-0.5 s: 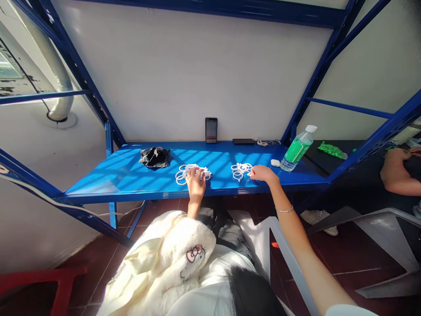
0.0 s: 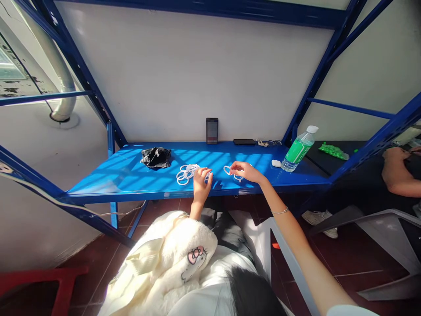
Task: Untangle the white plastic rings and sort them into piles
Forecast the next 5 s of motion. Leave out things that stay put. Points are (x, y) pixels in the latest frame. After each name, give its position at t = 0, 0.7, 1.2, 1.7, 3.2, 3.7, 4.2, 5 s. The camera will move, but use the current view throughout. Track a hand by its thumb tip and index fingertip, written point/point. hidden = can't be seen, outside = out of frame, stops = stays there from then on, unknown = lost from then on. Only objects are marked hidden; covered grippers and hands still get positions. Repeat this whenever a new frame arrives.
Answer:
white plastic ring: (228, 170) (219, 176) (218, 177) (214, 171) hidden hidden hidden hidden
white plastic ring: hidden hidden hidden hidden (224, 166) (217, 177) stops
left hand: (212, 173)/(213, 171) (218, 174)/(219, 178) (214, 173)/(209, 183) (210, 170)/(209, 180) (201, 172)/(200, 168) (206, 173)/(206, 168) (204, 170)/(205, 166) (216, 175)/(217, 174)
right hand: (230, 171)/(231, 172) (220, 175)/(219, 177) (216, 170)/(223, 177) (219, 171)/(219, 174) (226, 165)/(225, 166) (217, 175)/(218, 175) stops

